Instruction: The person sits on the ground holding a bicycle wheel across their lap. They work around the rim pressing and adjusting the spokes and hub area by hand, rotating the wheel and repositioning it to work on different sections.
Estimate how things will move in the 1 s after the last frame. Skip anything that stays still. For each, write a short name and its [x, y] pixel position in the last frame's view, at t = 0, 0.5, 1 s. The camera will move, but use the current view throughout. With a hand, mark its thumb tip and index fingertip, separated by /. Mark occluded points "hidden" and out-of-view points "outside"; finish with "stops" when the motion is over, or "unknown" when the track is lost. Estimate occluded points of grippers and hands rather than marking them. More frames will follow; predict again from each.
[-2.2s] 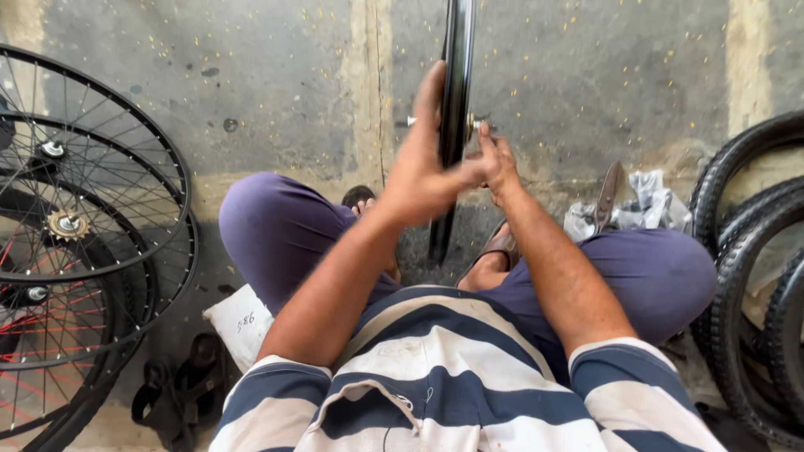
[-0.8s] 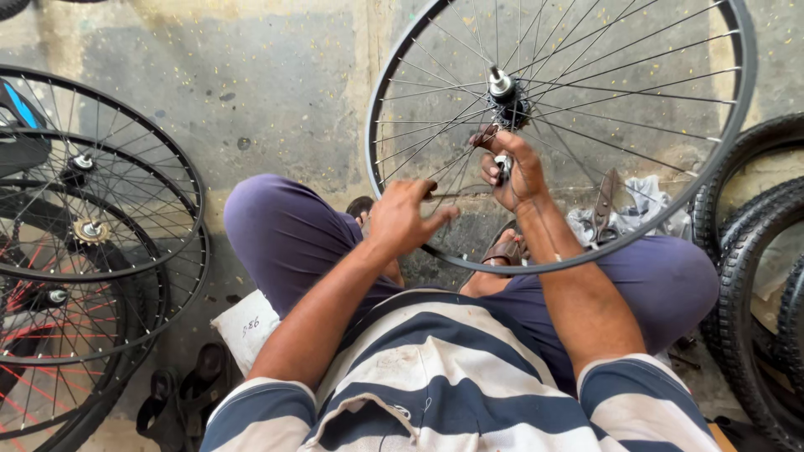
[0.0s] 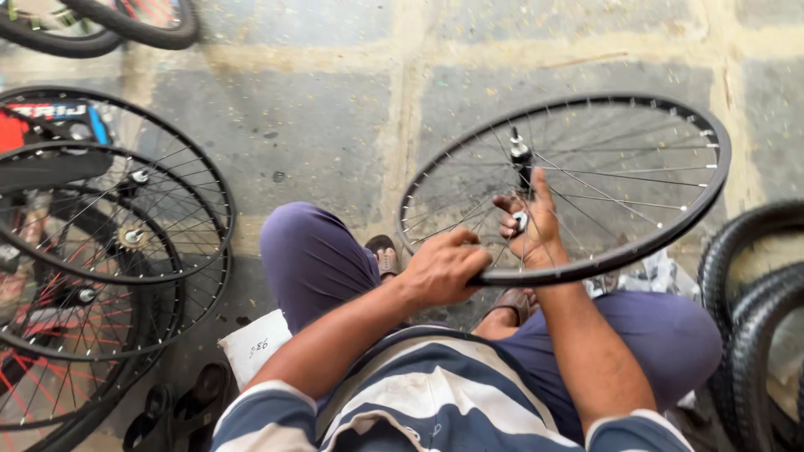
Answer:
black spoked bicycle wheel with sprocket: [523, 161] [480, 145] [311, 144]
left hand: [484, 288]/[490, 258] [442, 137]/[413, 147] [292, 151]/[274, 150]
right hand: [546, 159]/[506, 182] [487, 180]/[483, 178] [482, 179]/[483, 175]

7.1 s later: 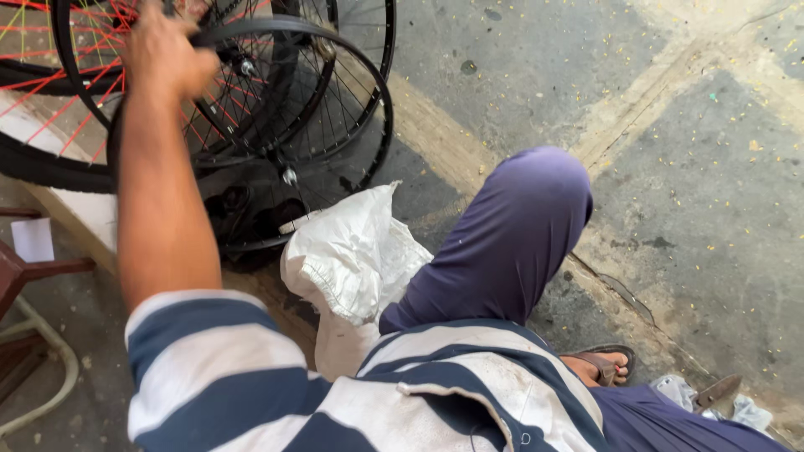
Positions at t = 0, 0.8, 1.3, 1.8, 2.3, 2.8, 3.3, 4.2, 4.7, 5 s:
black spoked bicycle wheel with sprocket: [314, 50] [450, 74] [682, 182] [744, 279] [757, 266] [680, 286] [675, 308] [631, 290] [602, 264] [591, 248]
black spoked bicycle wheel with plain hub: [270, 151] [298, 170] [268, 108] [249, 85] stops
small round metal spoke wrench: hidden hidden hidden hidden hidden outside [778, 359] [717, 319] [586, 267] [580, 239]
left hand: [210, 44]/[210, 7] [277, 144]/[289, 114] [174, 79]/[170, 62] unknown
right hand: [748, 319]/[771, 312] [537, 68]/[548, 76] outside outside [797, 325]/[789, 340] outside [737, 312]/[729, 305] [741, 319]/[731, 319] [578, 261]/[587, 256] [569, 246]/[582, 237]

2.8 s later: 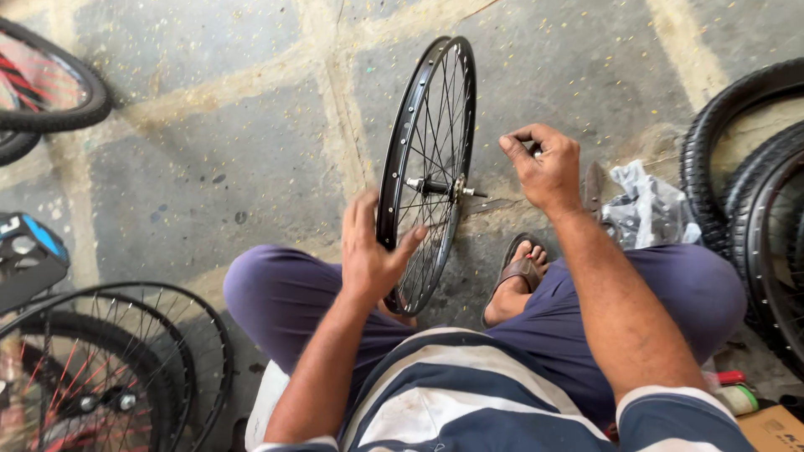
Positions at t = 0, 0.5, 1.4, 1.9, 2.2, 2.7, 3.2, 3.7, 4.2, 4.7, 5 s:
black spoked bicycle wheel with sprocket: [436, 187] [438, 206] [418, 224] [401, 225] [401, 217] [393, 213] stops
small round metal spoke wrench: [535, 151] [504, 165] [449, 189] [358, 257] [338, 247] [323, 240] [320, 251] [323, 248] [325, 228] [316, 254] [313, 258]
left hand: [418, 227]/[384, 197] [426, 257]/[397, 210] [361, 244]/[354, 216] [316, 253]/[307, 264] [296, 201]/[280, 198] [285, 205]/[272, 190] [286, 208]/[274, 197] [285, 208]/[273, 193] [285, 207]/[272, 200] [286, 206]/[274, 214] [287, 206]/[275, 212]
right hand: [504, 139]/[511, 140] [477, 159]/[474, 159] [452, 176]/[454, 180] [345, 262]/[354, 249] [335, 259]/[340, 244] [328, 257]/[324, 239] [328, 268]/[320, 251] [331, 265]/[322, 246] [325, 240]/[328, 232] [328, 268]/[317, 254] [324, 272]/[315, 256]

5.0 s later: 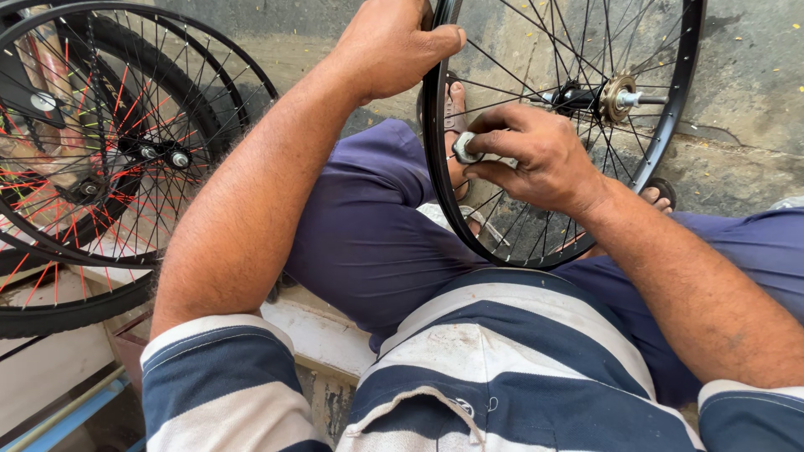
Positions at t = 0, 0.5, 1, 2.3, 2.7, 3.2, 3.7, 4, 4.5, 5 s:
small round metal spoke wrench: [466, 148] [454, 147] [459, 155] [455, 183] [488, 174] [465, 182] [471, 184] [469, 184] [467, 186] [469, 216]
left hand: [458, 35]/[432, 29] [459, 36]/[430, 34] [460, 37]/[431, 41] outside/[468, 2] [465, 38]/[442, 61] [452, 48]/[431, 76] [443, 59]/[426, 87] [434, 69]/[419, 94] [477, 44]/[461, 53] [453, 25]/[457, 22]
right hand: [470, 174]/[470, 148] [470, 162]/[463, 148] [457, 178]/[459, 151] [463, 198]/[459, 181] [494, 203]/[495, 182] [466, 194]/[466, 178] [464, 202]/[470, 169] [468, 206]/[470, 181] [485, 208]/[466, 166] [473, 231]/[470, 212]

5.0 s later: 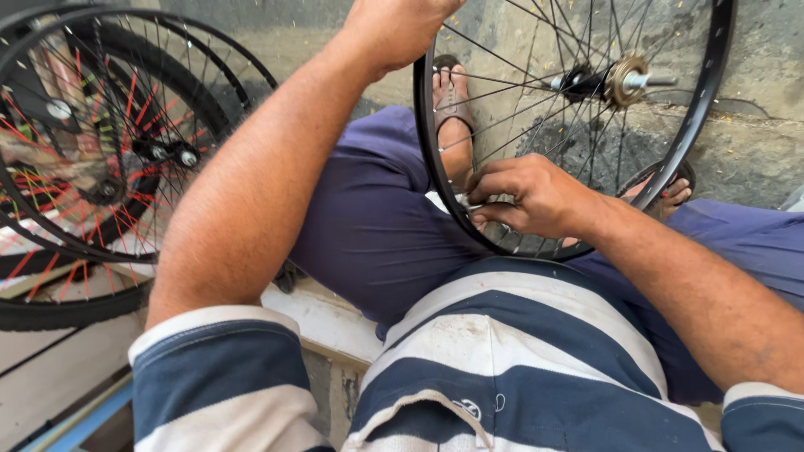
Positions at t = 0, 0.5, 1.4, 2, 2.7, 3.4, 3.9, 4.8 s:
small round metal spoke wrench: [470, 203] [456, 169] [464, 175] [459, 176] [464, 179] [464, 176] [458, 189] [455, 161]
left hand: [449, 7]/[453, 3] [470, 28]/[453, 28] [449, 46]/[473, 24] [442, 53]/[471, 21] [432, 67]/[463, 38] [464, 36]/[454, 51] [453, 12]/[433, 41] [423, 48]/[403, 78]
right hand: [475, 219]/[471, 200] [460, 174]/[458, 156] [467, 195]/[456, 160] [469, 185]/[459, 172] [472, 195]/[466, 159] [468, 193]/[464, 154] [468, 209]/[469, 191] [450, 178]/[457, 145]

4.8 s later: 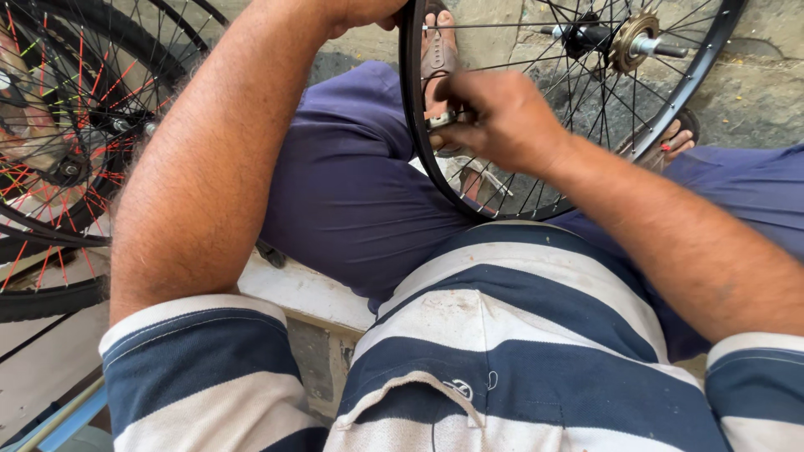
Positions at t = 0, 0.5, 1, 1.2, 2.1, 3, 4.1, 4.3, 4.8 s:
small round metal spoke wrench: [443, 119] [445, 120] [448, 114] [447, 118] [441, 167] [446, 137] stops
left hand: outside/[384, 26] outside/[406, 1] outside outside outside outside outside/[393, 18] outside/[404, 6] outside
right hand: [439, 138]/[445, 101] [441, 135]/[448, 98] [440, 138]/[439, 99] [440, 133]/[449, 95] [451, 183]/[450, 164] [444, 151]/[448, 121] [442, 157]/[430, 122] [451, 139]/[444, 115] [454, 153]/[445, 122]

